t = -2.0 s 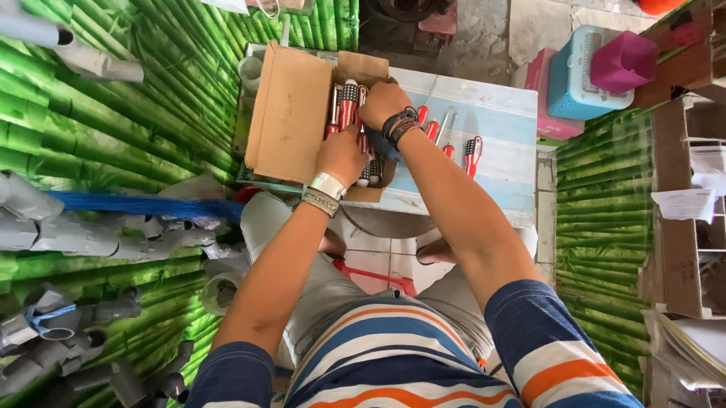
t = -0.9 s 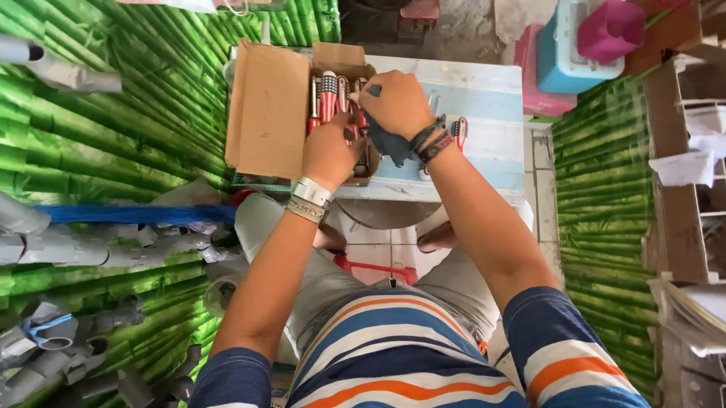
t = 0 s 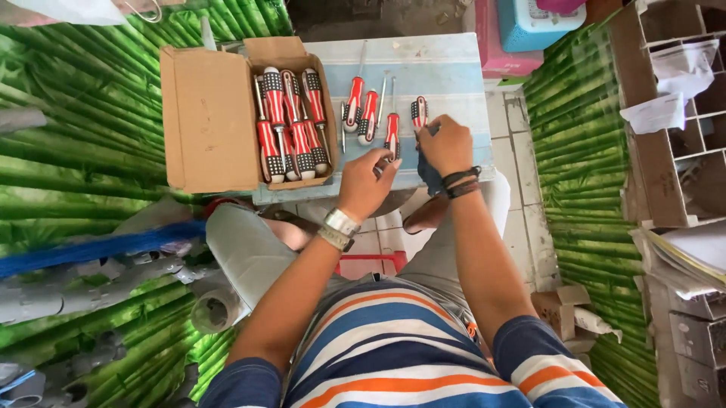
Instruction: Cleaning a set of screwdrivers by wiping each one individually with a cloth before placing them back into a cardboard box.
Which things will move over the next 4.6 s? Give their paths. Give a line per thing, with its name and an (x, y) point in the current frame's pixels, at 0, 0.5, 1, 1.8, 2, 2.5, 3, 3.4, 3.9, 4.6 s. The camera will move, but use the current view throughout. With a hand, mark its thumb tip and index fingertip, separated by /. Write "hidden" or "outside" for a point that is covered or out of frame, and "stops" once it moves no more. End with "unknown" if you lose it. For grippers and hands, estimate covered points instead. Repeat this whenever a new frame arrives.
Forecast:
dark blue-grey cloth: (429, 172) (425, 169) (418, 150) (399, 122) (401, 119) (407, 130) (410, 146) (395, 210) (387, 182) (391, 207)
stars-and-stripes screwdriver handle: (420, 113) (419, 113) (365, 118) (362, 124) (364, 122) (373, 110) (368, 121) (330, 109) (333, 113) (329, 106)
metal screwdriver shaft: (381, 101) (381, 101) (381, 101) hidden hidden hidden (394, 106) (368, 163) (366, 162) (363, 160)
left hand: (396, 159)/(392, 154) (393, 134)/(389, 132) (372, 121)/(373, 136) (370, 128)/(372, 136) (373, 127)/(371, 128) (376, 111)/(381, 120) (360, 117)/(378, 124) (325, 100)/(328, 97) (326, 105)/(334, 110) (321, 105)/(343, 101)
right hand: (425, 130)/(431, 130) (414, 134)/(426, 144) (395, 103)/(400, 108) (382, 92)/(395, 93) (387, 90)/(403, 89) (392, 88)/(395, 94) (396, 99)/(392, 104) (383, 178)/(373, 169) (374, 171)/(371, 160) (373, 177)/(371, 171)

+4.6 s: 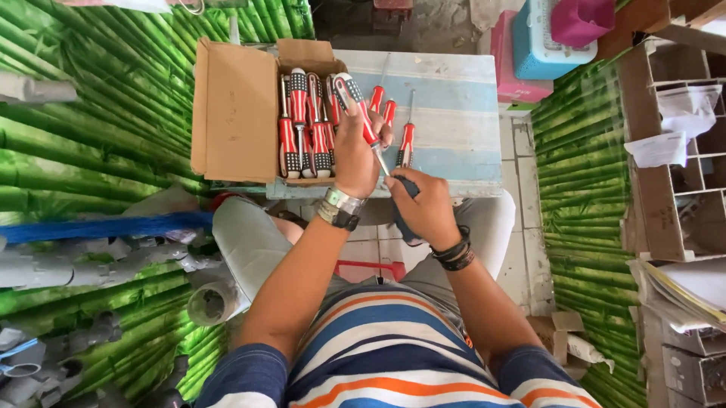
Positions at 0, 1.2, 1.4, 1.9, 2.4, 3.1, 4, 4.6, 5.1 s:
dark blue-grey cloth: (405, 210) (425, 189) (389, 182) (368, 193) (367, 220) (382, 247) (412, 199) (373, 181) (375, 151)
stars-and-stripes screwdriver handle: (356, 108) (346, 132) (355, 138) (354, 148) (345, 154) (347, 159) (360, 154) (374, 187) (375, 190)
metal screwdriver shaft: (382, 162) (377, 190) (379, 210) (377, 229) hidden hidden (368, 228) (367, 246) (366, 247)
left hand: (349, 106)/(369, 105) (318, 92)/(339, 104) (320, 96)/(362, 130) (335, 134)/(352, 134) (314, 134)/(339, 129) (319, 132)/(351, 123) (336, 125)/(369, 151) (356, 145)/(377, 160) (366, 164)/(385, 172)
right hand: (391, 179)/(388, 174) (428, 159)/(420, 141) (388, 176)/(379, 147) (364, 187)/(357, 175) (359, 208)/(353, 199) (370, 216)/(365, 205) (409, 182)/(407, 157) (367, 191)/(359, 174) (371, 164)/(368, 148)

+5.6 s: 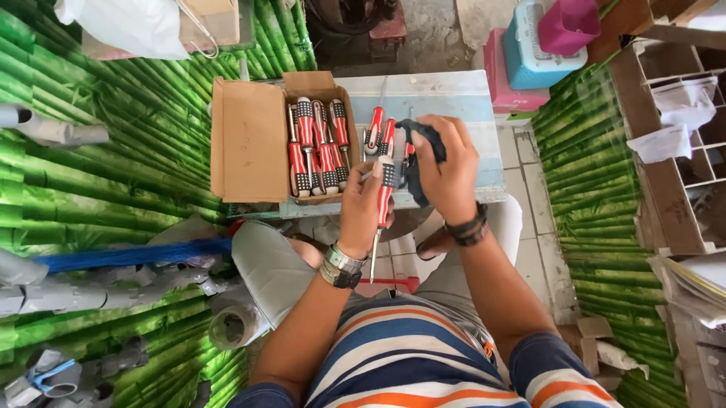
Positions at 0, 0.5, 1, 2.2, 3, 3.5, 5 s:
dark blue-grey cloth: (420, 159) (386, 179) (401, 166) (372, 180) (392, 208) (381, 230) (373, 188)
stars-and-stripes screwdriver handle: (383, 190) (380, 205) (386, 203) (375, 205) (380, 190) (365, 187) (377, 185)
left hand: (376, 168)/(382, 167) (366, 180)/(384, 178) (383, 172)/(399, 172) (359, 173)/(386, 179) (372, 177)/(384, 186) (352, 169)/(368, 194) (359, 176)/(380, 178)
right hand: (419, 132)/(420, 117) (379, 201)/(374, 186) (394, 165)/(390, 149) (369, 197)/(363, 185) (391, 163)/(381, 155) (373, 216)/(377, 199) (365, 212)/(360, 202)

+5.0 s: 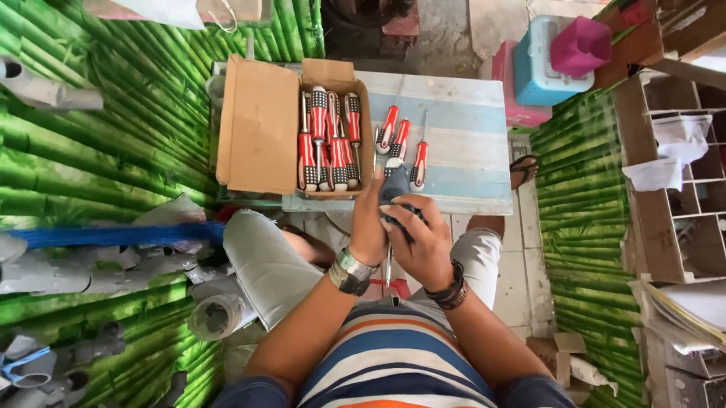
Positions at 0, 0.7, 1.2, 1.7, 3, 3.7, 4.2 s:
dark blue-grey cloth: (397, 193) (414, 182) (442, 179) (399, 208) (419, 204) (398, 216) (411, 251)
stars-and-stripes screwdriver handle: (392, 188) (401, 208) (403, 208) (384, 196) (399, 206) (376, 190) (373, 192)
left hand: (375, 177)/(396, 181) (389, 186)/(406, 219) (404, 194)/(414, 211) (373, 179)/(389, 191) (404, 195)/(404, 204) (362, 185)/(382, 196) (348, 165)/(377, 175)
right hand: (386, 216)/(383, 206) (405, 183)/(400, 169) (439, 155)/(440, 144) (389, 227)/(385, 217) (420, 163)/(407, 160) (387, 213)/(393, 199) (398, 246)/(393, 230)

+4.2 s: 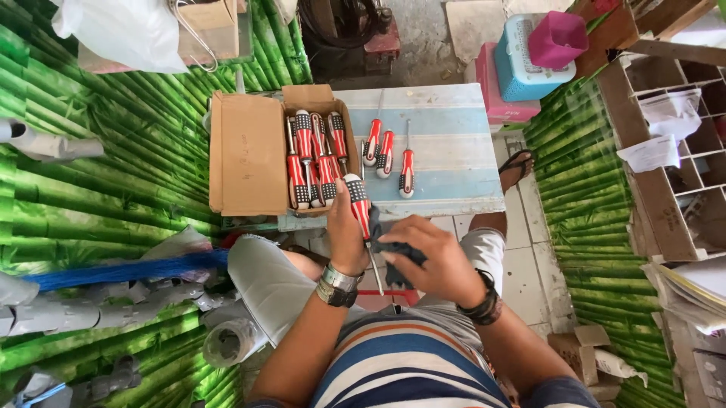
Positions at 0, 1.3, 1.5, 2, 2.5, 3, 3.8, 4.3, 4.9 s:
dark blue-grey cloth: (396, 256) (396, 236) (388, 195) (375, 222) (398, 245) (374, 199) (410, 235) (369, 221) (382, 265)
stars-and-stripes screwdriver handle: (358, 204) (366, 212) (372, 216) (366, 207) (369, 212) (368, 229) (371, 216) (368, 216) (356, 213)
left hand: (330, 180)/(361, 187) (342, 190)/(366, 204) (358, 194)/(377, 202) (349, 199)/(368, 209) (346, 198)/(370, 210) (353, 198)/(370, 202) (349, 196)/(376, 213) (346, 198)/(363, 193) (331, 192)/(367, 192)
right hand: (383, 253)/(377, 238) (390, 234)/(383, 219) (383, 189)/(384, 176) (370, 234)/(369, 224) (391, 254)/(382, 238) (370, 216)/(365, 194) (409, 232)/(401, 217) (366, 232)/(359, 218) (380, 276)/(371, 267)

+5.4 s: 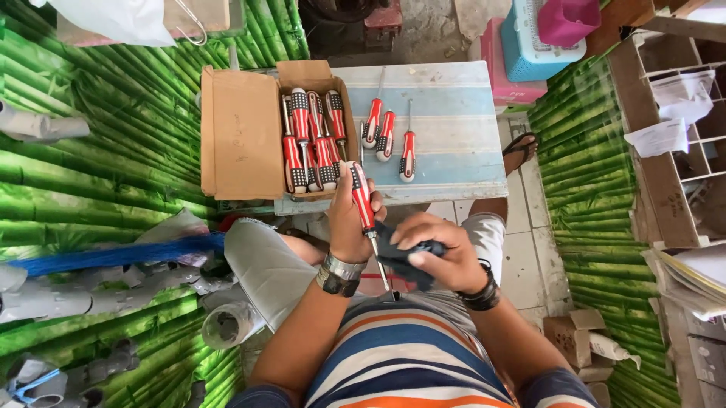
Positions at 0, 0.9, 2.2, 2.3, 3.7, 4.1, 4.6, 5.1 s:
dark blue-grey cloth: (406, 255) (375, 229) (401, 206) (395, 212) (385, 194) (395, 188) (399, 220) (398, 208)
stars-and-stripes screwdriver handle: (361, 195) (368, 187) (388, 209) (388, 197) (385, 214) (387, 213) (383, 194) (378, 201)
left hand: (340, 169)/(365, 170) (346, 173)/(371, 177) (378, 183)/(384, 206) (376, 177)/(379, 202) (373, 187)/(390, 216) (387, 185)/(391, 221) (382, 175)/(384, 193) (359, 173)/(378, 199)
right hand: (410, 260)/(400, 247) (371, 243)/(365, 232) (398, 158)/(380, 167) (404, 171)/(385, 172) (385, 174)/(382, 162) (404, 151)/(393, 156) (404, 175)/(394, 182) (413, 206)/(404, 190)

